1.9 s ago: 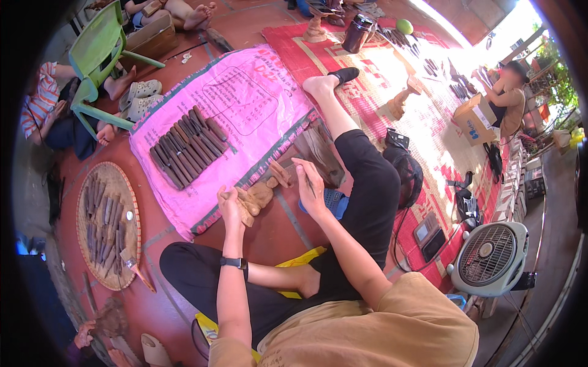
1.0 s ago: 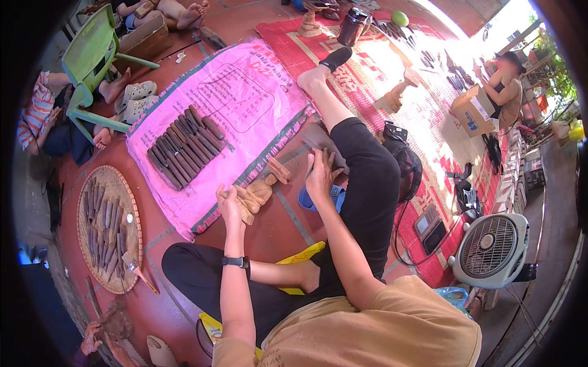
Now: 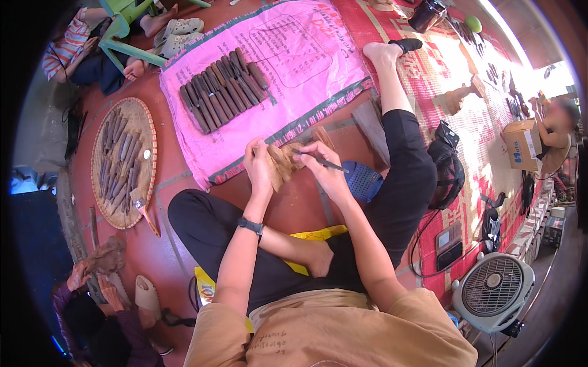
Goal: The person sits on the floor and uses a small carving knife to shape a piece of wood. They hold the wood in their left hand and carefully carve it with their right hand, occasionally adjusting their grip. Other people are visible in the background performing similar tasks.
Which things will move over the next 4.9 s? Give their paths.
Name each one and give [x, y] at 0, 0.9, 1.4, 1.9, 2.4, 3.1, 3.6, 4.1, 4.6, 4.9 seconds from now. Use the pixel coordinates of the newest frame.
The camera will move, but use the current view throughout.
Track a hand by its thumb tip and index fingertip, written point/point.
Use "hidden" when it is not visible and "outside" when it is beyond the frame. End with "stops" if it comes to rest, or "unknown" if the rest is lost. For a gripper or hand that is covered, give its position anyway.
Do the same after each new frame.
carved wooden figurine: [289, 158] [293, 156] [284, 161] [285, 163] [283, 163] [284, 163] [283, 164] [274, 167] [269, 162] [273, 162]
small dark carving knife: [326, 163] [314, 171] [306, 151] [309, 154] [307, 158] [310, 160] [310, 159] [296, 160] stops
left hand: [262, 140]/[262, 136] [256, 135]/[266, 138] [257, 138]/[270, 143] [257, 140]/[269, 144] [258, 144]/[268, 141] [260, 145]/[269, 140] [257, 146]/[266, 141] [253, 145]/[260, 140] stops
right hand: [305, 156]/[304, 154] [294, 165]/[298, 165] [286, 148]/[292, 152] [288, 153]/[297, 157] [286, 154]/[291, 157] [288, 154]/[293, 158] [287, 155]/[291, 157] [281, 156]/[285, 158] stops

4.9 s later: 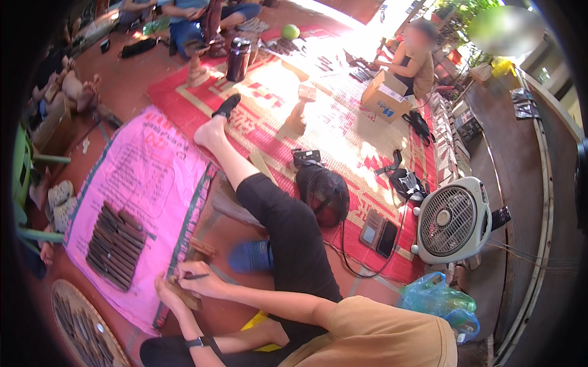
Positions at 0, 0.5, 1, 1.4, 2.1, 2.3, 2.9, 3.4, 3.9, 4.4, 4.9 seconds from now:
small dark carving knife: [194, 277] [194, 273] [193, 272] [200, 266] [200, 266] [199, 270] [192, 272] [204, 268] stops
left hand: [159, 280]/[160, 271] [159, 282]/[162, 273] [160, 280]/[164, 272] [162, 278]/[166, 271] [160, 277]/[164, 271] [159, 278]/[165, 272] [161, 277]/[168, 274] stops
right hand: [182, 282]/[187, 280] [181, 281]/[186, 277] [182, 279]/[187, 278] [187, 276]/[192, 275] [187, 277]/[193, 275] [187, 278]/[192, 277] [184, 279]/[189, 279] [191, 277]/[195, 275] stops

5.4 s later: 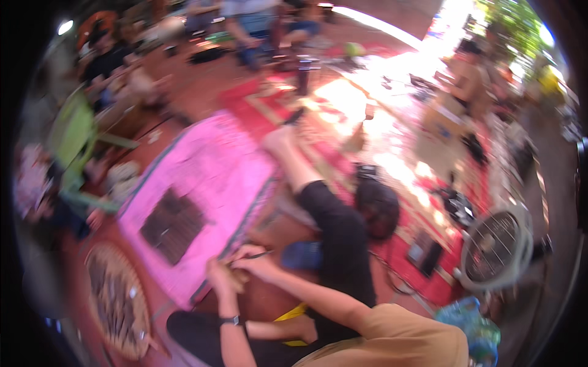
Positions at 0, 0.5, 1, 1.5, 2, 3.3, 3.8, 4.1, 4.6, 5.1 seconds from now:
carved wooden figurine: [239, 272] [232, 269] [233, 268] [233, 269] [240, 257] [234, 268] stops
small dark carving knife: [254, 256] [251, 254] [253, 255] [250, 261] [234, 275] [248, 256] [242, 257] [242, 257] [248, 255] [250, 253]
left hand: [212, 256]/[225, 256] [208, 257]/[215, 255] [209, 257]/[216, 255] [211, 256]/[217, 253] [211, 257]/[214, 254] [216, 254]/[209, 251] stops
right hand: [236, 264]/[239, 263] [235, 263]/[242, 263] [236, 264]/[242, 263] [234, 257]/[231, 257] [226, 274]/[220, 264] [236, 252]/[237, 251] [235, 257]/[235, 250] [236, 256]/[235, 248] [236, 258]/[236, 256] [238, 258]/[238, 256]

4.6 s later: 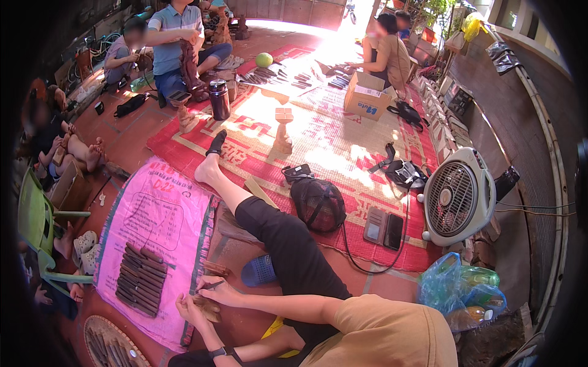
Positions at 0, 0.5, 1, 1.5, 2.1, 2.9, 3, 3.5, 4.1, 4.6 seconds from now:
left hand: [187, 295]/[181, 292] [185, 296]/[179, 293] [189, 293]/[181, 292] [185, 297]/[180, 293] [186, 297]/[183, 296] [181, 303]/[189, 295] [183, 302]/[190, 295] [186, 303]/[191, 298] [186, 304]/[190, 299] [184, 303]/[186, 299]

